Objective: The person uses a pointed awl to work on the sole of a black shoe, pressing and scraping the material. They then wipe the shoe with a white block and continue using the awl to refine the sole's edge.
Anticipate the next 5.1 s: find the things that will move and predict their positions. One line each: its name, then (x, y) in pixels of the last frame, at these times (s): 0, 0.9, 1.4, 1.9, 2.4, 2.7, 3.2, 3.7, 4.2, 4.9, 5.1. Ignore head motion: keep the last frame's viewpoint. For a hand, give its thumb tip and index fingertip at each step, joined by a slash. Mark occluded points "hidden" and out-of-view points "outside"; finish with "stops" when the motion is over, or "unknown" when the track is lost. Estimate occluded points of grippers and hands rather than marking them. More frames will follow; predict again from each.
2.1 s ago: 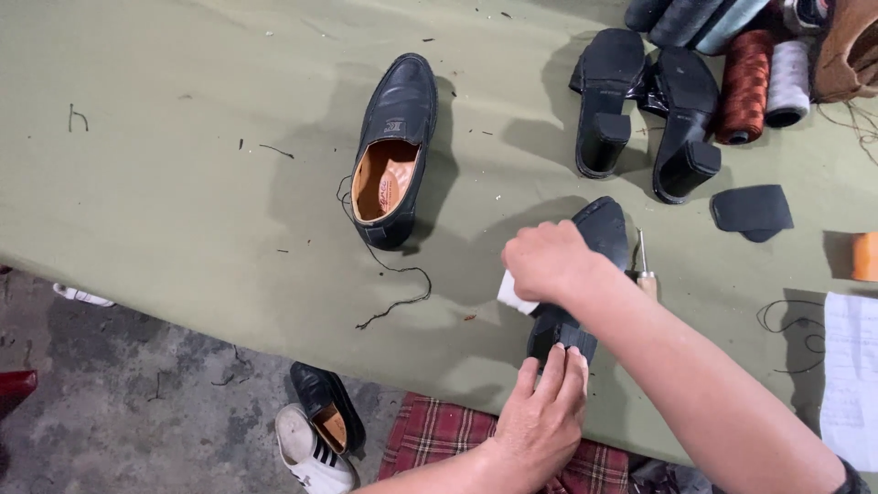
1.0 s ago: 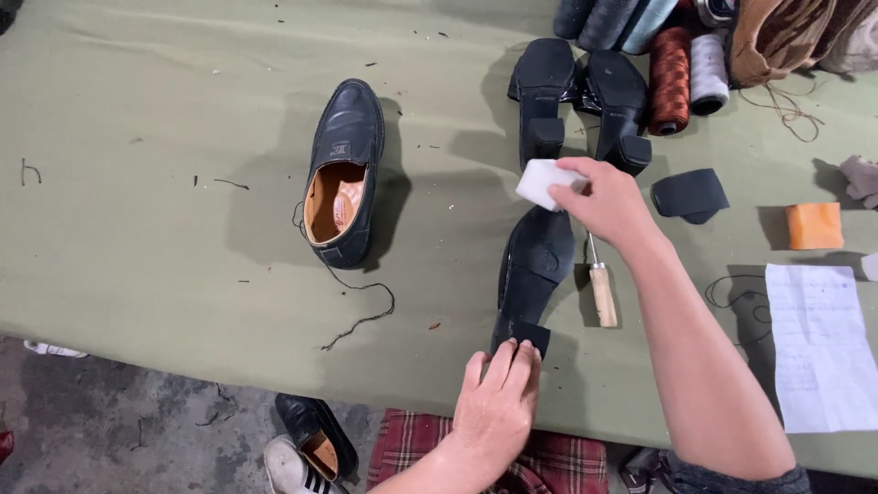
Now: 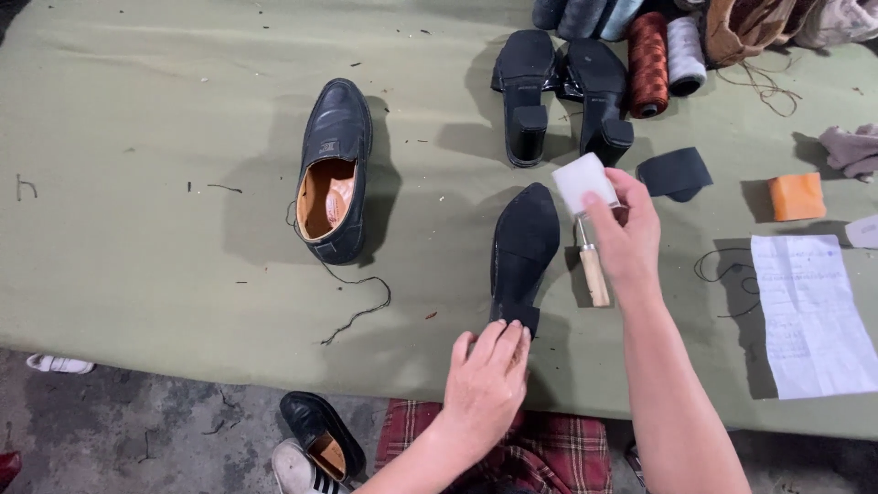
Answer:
black pointed-toe heeled shoe: (520, 263) (508, 263) (499, 264) (495, 258) (491, 258) (493, 258) (498, 259) (504, 269) (506, 258) (518, 256) (522, 256)
white foam block: (584, 184) (554, 239) (542, 234) (552, 213) (523, 212) (531, 282) (542, 284) (491, 207) (489, 200) (598, 163) (643, 194)
left hand: (515, 354)/(525, 333) (492, 336)/(497, 328) (490, 335)/(492, 327) (485, 333)/(486, 323) (483, 332)/(484, 323) (484, 333)/(489, 324) (503, 334)/(505, 323) (528, 327)/(527, 334) (523, 332)/(526, 331) (526, 332)/(525, 343) (519, 335)/(529, 338)
right hand: (591, 197)/(605, 174) (560, 257)/(569, 226) (530, 260)/(553, 240) (557, 223)/(569, 211) (537, 220)/(536, 193) (546, 280)/(538, 263) (554, 294)/(542, 265) (512, 226)/(485, 208) (505, 212)/(482, 193) (607, 174)/(608, 142) (653, 205)/(657, 178)

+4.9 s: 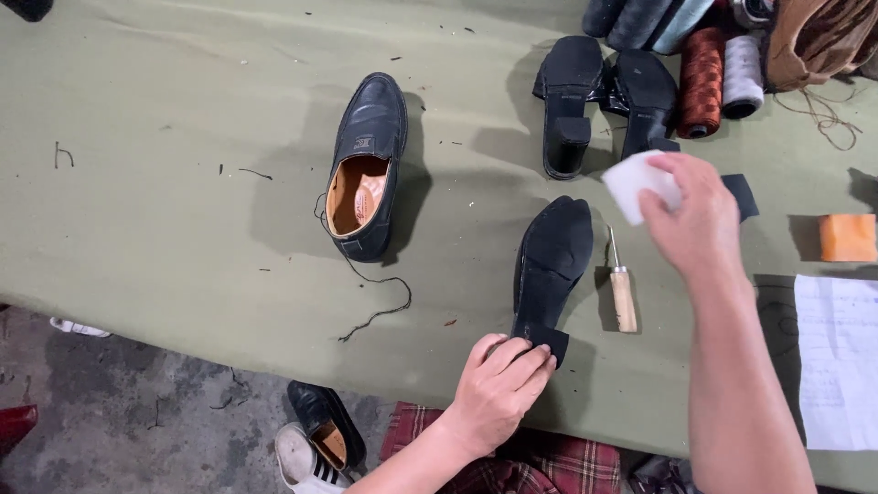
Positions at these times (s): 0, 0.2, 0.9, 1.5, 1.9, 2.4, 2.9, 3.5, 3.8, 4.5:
white foam block: (639, 184) (682, 219) (691, 246) stops
awl with wooden handle: (620, 283) (620, 283) (620, 283) (620, 283) (620, 283) (620, 283) (620, 283) (633, 285) (658, 281) (559, 223)
left hand: (549, 356)/(546, 367) (541, 358)/(551, 361) (540, 358)/(549, 362) (542, 357)/(551, 363) (542, 358)/(551, 362) (545, 355)/(554, 360) (541, 357)/(549, 363) (518, 361)/(526, 354) (533, 359)/(545, 360) (533, 361)/(541, 358)
right hand: (648, 196)/(652, 162) (691, 232)/(698, 203) (589, 240)/(591, 230) (580, 243)/(580, 228) (559, 251)/(563, 243) (540, 272)/(554, 250) (631, 265)/(644, 241) (617, 302)/(630, 273) (615, 293)/(636, 262) (547, 233)/(559, 231)

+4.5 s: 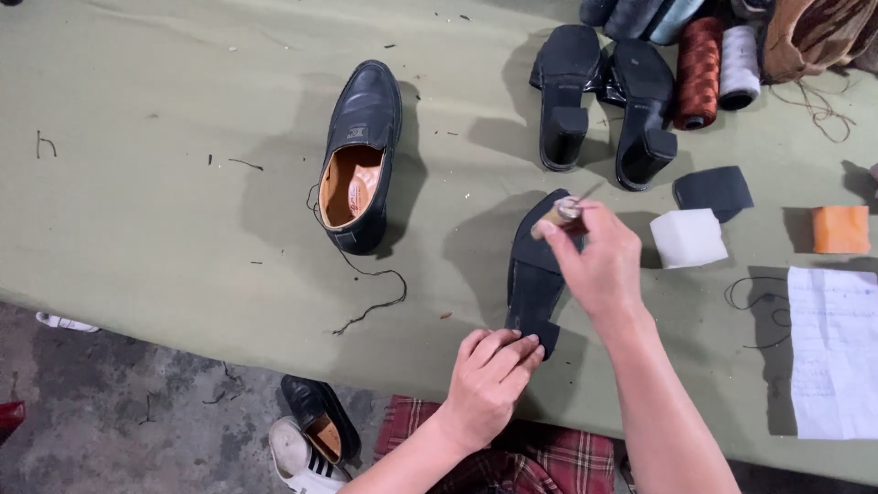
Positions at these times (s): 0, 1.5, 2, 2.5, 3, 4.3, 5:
awl with wooden handle: (562, 213) (591, 161) (605, 179) (564, 194) (587, 214) (576, 308) (562, 308)
left hand: (532, 354)/(541, 350) (534, 276)/(526, 243) (528, 273)/(525, 244) (527, 271)/(527, 242) (507, 294)/(498, 260) (528, 371)/(528, 348) (534, 360)/(536, 351)
right hand: (546, 225)/(558, 223) (568, 176)/(582, 166) (577, 193)/(592, 188) (542, 207)/(565, 206) (599, 218)/(603, 207) (580, 328)/(570, 288) (582, 334)/(574, 294)

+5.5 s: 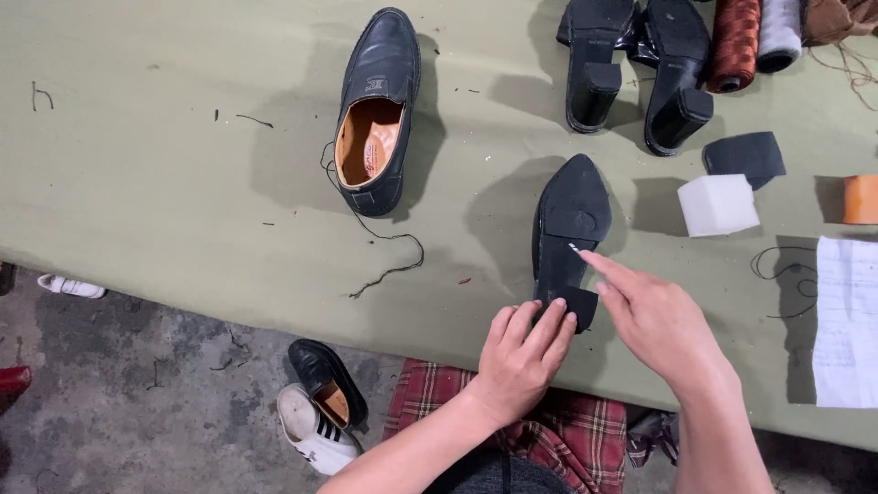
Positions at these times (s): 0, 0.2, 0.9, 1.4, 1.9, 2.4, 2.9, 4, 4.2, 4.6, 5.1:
awl with wooden handle: (583, 255) (570, 259) (654, 308) (636, 296) (636, 304) (603, 307) (681, 301) (607, 293) (605, 294) (597, 293) (595, 293)
left hand: (563, 322)/(572, 317) (560, 323)/(568, 318) (571, 336)/(561, 301) (572, 340)/(563, 266) (573, 340)/(571, 267) (568, 344)/(561, 264) (575, 345)/(565, 269) (566, 364)/(576, 339) (563, 359)/(575, 339) stops
right hand: (607, 286)/(582, 257) (596, 292)/(574, 258) (681, 270)/(669, 253) (687, 266)/(640, 292) (689, 280)/(639, 305) (659, 280)/(608, 313) (753, 285)/(691, 306) (613, 259)/(598, 304) (609, 259)/(596, 303) (604, 255)/(600, 306) (586, 266)/(588, 304)

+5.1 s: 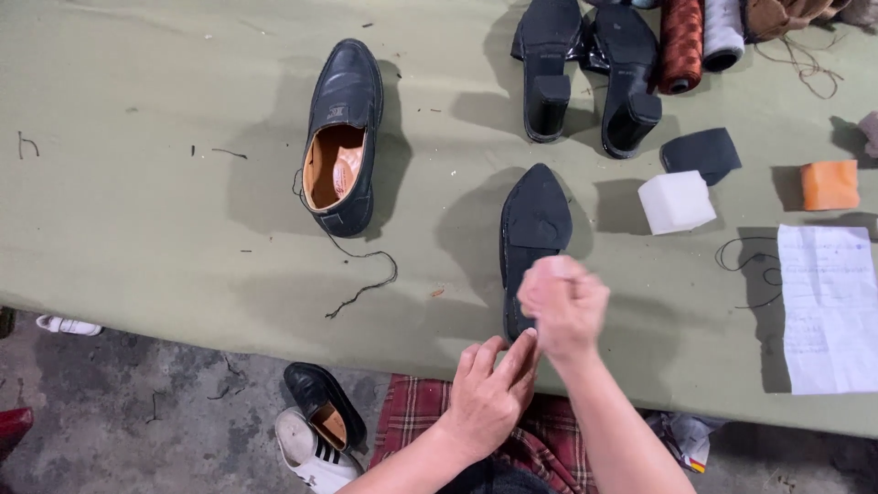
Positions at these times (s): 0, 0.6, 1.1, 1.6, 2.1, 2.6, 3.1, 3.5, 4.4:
black pointed-toe heeled shoe: (532, 248) (533, 252) (531, 254) (533, 254) (534, 255) (534, 253) (534, 254) (537, 254) (514, 253)
awl with wooden handle: (551, 295) (584, 293) (577, 309) (576, 308) (642, 298) (656, 313) (660, 318) (648, 298) (614, 270)
left hand: (532, 360)/(538, 342) (520, 340)/(527, 315) (520, 339)/(524, 321) (520, 338)/(524, 323) (527, 342)/(527, 318) (539, 342)/(535, 293) (544, 342)/(535, 295) (544, 350)/(546, 322) (511, 337)/(502, 314)
right hand: (542, 270)/(545, 306) (579, 265)/(568, 312) (577, 276)/(572, 322) (571, 279)/(563, 325) (687, 259)/(651, 301) (708, 283)/(680, 307) (711, 289)/(684, 311) (670, 290)/(679, 280) (609, 264)/(625, 258)

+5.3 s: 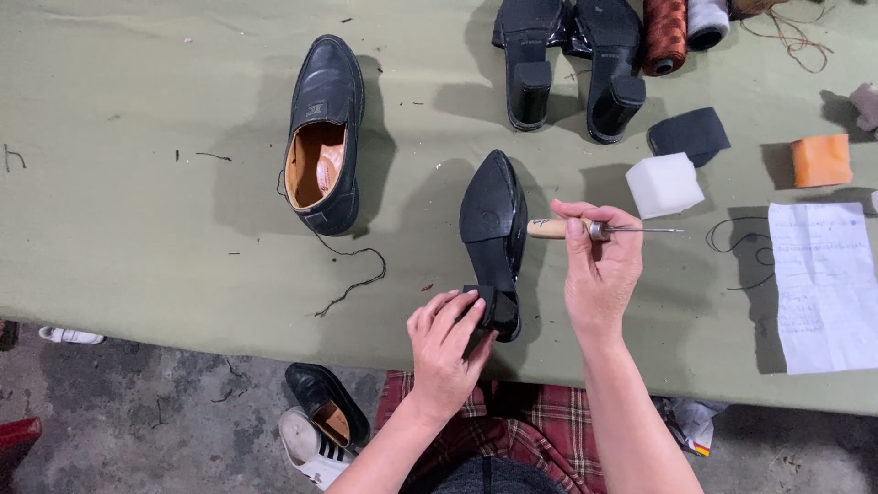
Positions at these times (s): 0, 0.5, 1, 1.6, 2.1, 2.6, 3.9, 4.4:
black pointed-toe heeled shoe: (492, 242) (509, 244) (513, 248) stops
awl with wooden handle: (586, 229) (612, 226) (559, 232) (561, 216) (541, 219) (542, 213) (558, 161) (557, 141)
left hand: (493, 326)/(481, 305) (504, 326)/(516, 312) (505, 331)/(518, 323) stops
right hand: (577, 219)/(587, 217) (608, 214)/(618, 211) (539, 227)/(538, 221) (541, 209)/(547, 206) (523, 215)/(524, 212) (524, 205)/(530, 203) (540, 146)/(545, 142) (541, 135)/(544, 132)

